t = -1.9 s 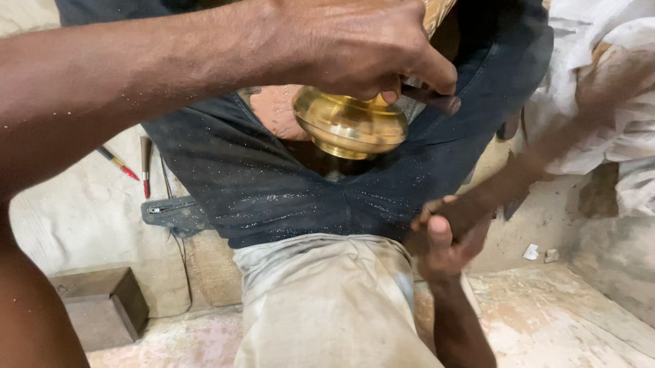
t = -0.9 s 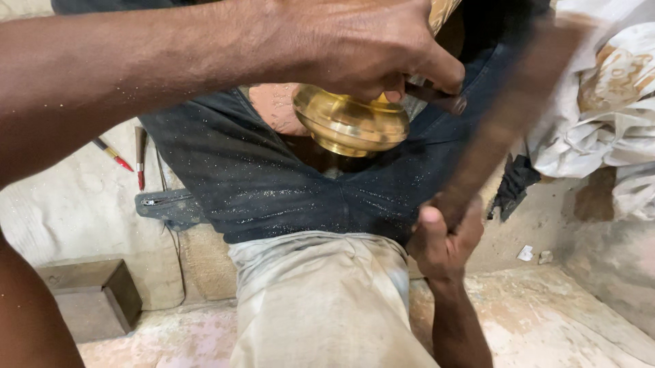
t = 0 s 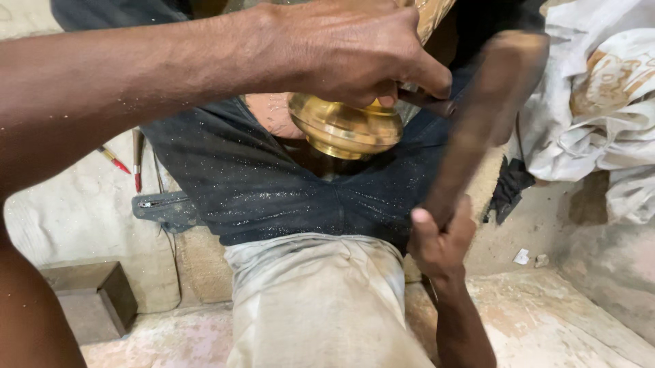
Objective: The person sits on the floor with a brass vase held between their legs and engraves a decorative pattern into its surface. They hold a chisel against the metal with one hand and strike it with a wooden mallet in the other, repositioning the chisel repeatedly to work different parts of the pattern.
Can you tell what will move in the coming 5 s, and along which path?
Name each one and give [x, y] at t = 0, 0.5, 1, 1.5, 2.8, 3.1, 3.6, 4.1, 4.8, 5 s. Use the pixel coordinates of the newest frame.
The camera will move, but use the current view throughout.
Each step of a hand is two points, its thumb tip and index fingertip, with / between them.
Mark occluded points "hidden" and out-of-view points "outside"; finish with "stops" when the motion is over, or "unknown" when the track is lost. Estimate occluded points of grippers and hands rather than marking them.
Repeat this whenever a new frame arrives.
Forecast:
wooden mallet stick: [477, 133] [485, 138] [513, 136] [481, 120] outside [498, 2] outside [451, 8] [477, 10] [482, 12]
metal engraving chisel: [418, 99] [433, 101] [364, 223] [335, 316] [379, 24] [379, 38] [379, 37] [379, 41] [393, 47] [397, 45]
left hand: [395, 91]/[436, 92] [418, 95]/[458, 96] [378, 251]/[377, 238] [362, 339]/[329, 328] [384, 64]/[394, 11] [379, 65]/[398, 5] [382, 62]/[398, 3] [387, 61]/[389, 29] [392, 59]/[412, 21] [377, 52]/[417, 12]
right hand: [417, 213]/[430, 202] [434, 221]/[443, 203] [467, 199]/[468, 198] [458, 190]/[463, 182] [513, 123]/[576, 90] [548, 81]/[614, 16] [542, 32]/outside [561, 65]/[569, 2] [585, 59]/outside [580, 80]/[591, 29]

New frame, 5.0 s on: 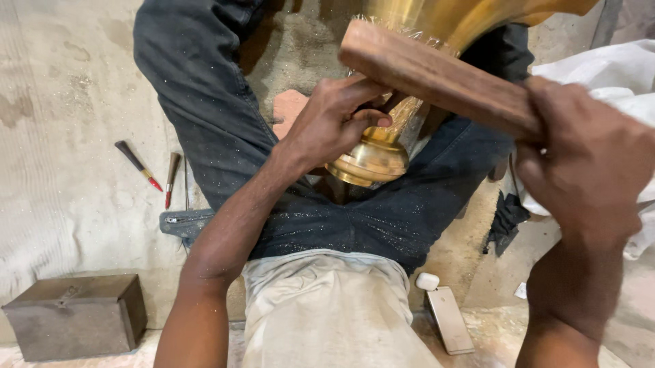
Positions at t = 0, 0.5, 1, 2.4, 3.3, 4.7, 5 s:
wooden mallet stick: [450, 84] [453, 79] [486, 75] [484, 114] [494, 112] [498, 104] [554, 136]
metal engraving chisel: [390, 103] [391, 102] [390, 101] [443, 291] [476, 43] [471, 59] [472, 54]
left hand: [375, 107]/[404, 82] [382, 110]/[397, 91] [382, 113]/[397, 87] [443, 320]/[486, 315] [445, 53]/[500, 37] [454, 60]/[494, 49] [448, 62]/[472, 46]
right hand: [524, 134]/[524, 101] [516, 115]/[530, 89] [512, 119]/[533, 97] [442, 169]/[466, 164] [450, 170]/[480, 162] [455, 154]/[494, 146] [469, 163]/[496, 157]

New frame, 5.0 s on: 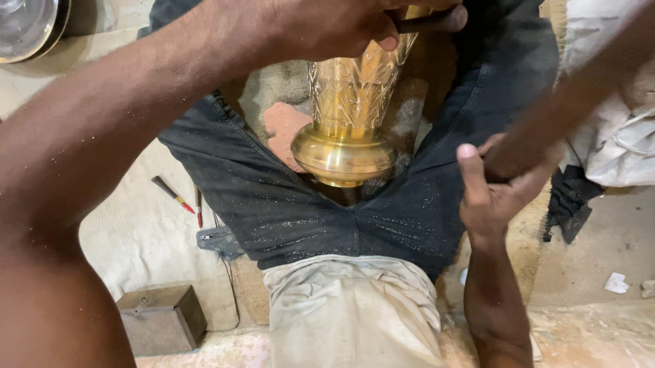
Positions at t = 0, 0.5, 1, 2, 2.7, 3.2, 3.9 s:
wooden mallet stick: [578, 94] [579, 122] [582, 134] [510, 78] [524, 84] [527, 82] [520, 67]
left hand: [398, 40]/[423, 13] [406, 41]/[430, 16] [403, 45]/[408, 32] [408, 39]/[407, 39] [408, 42]/[404, 45] [404, 54]/[402, 50] [387, 24]/[389, 22]
right hand: [469, 149]/[505, 135] [479, 151]/[549, 133] [486, 155]/[564, 134] [491, 160]/[558, 135] [498, 160]/[534, 149] [489, 159]/[540, 136] [501, 158]/[550, 128]

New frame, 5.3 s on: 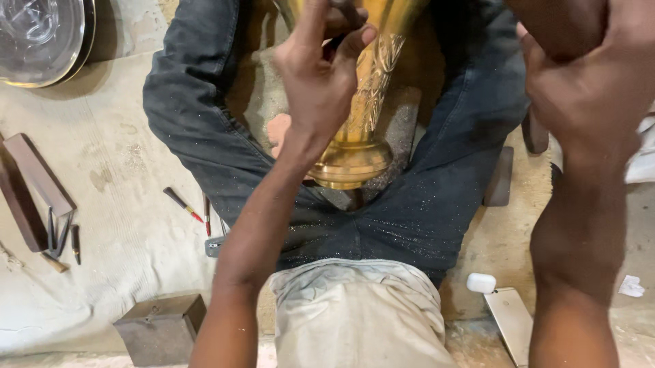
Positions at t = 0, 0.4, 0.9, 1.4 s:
left hand: [369, 19]/outside [367, 28]/outside [359, 24]/[358, 1] [360, 24]/[358, 4]
right hand: [548, 55]/[561, 37] [542, 16]/[537, 27] [533, 38]/[530, 46] [533, 44]/[530, 48]

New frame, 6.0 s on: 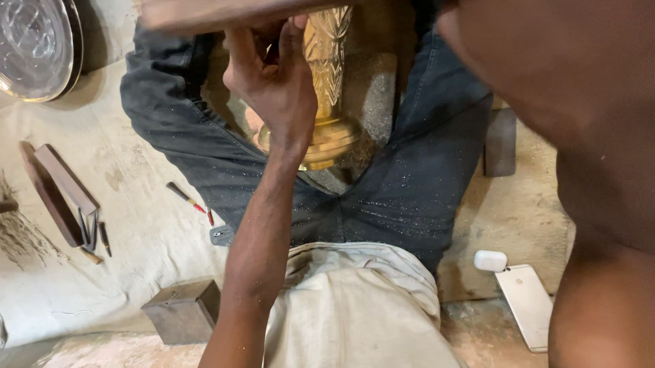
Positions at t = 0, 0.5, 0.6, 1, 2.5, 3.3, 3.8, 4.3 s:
wooden mallet stick: hidden hidden hidden [242, 26] hidden outside outside outside
metal engraving chisel: [270, 43] [269, 41] [270, 44] [270, 54] outside outside outside outside
left hand: [295, 16]/outside [295, 16]/outside [295, 18]/outside [295, 25]/[267, 7] outside outside outside outside

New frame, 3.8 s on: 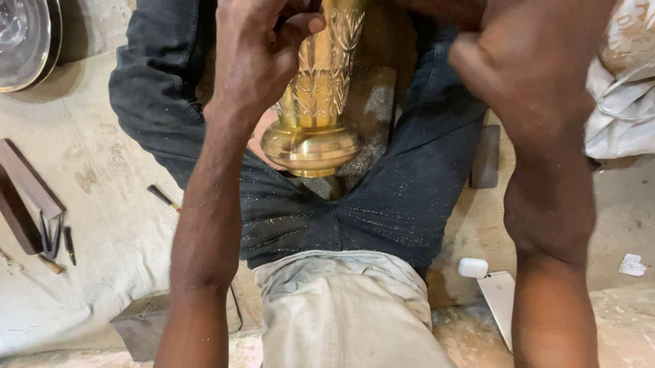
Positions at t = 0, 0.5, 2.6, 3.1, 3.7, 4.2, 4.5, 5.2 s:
wooden mallet stick: [440, 10] outside outside outside outside outside outside outside
metal engraving chisel: [301, 8] [297, 2] outside outside outside outside outside outside
left hand: [312, 9]/outside [319, 2]/outside outside [327, 7]/outside outside stops
right hand: [481, 27]/[494, 16] [503, 16]/[519, 1] [481, 6]/outside [441, 63]/[477, 45] [472, 38]/outside [460, 32]/outside [474, 21]/outside [486, 26]/outside

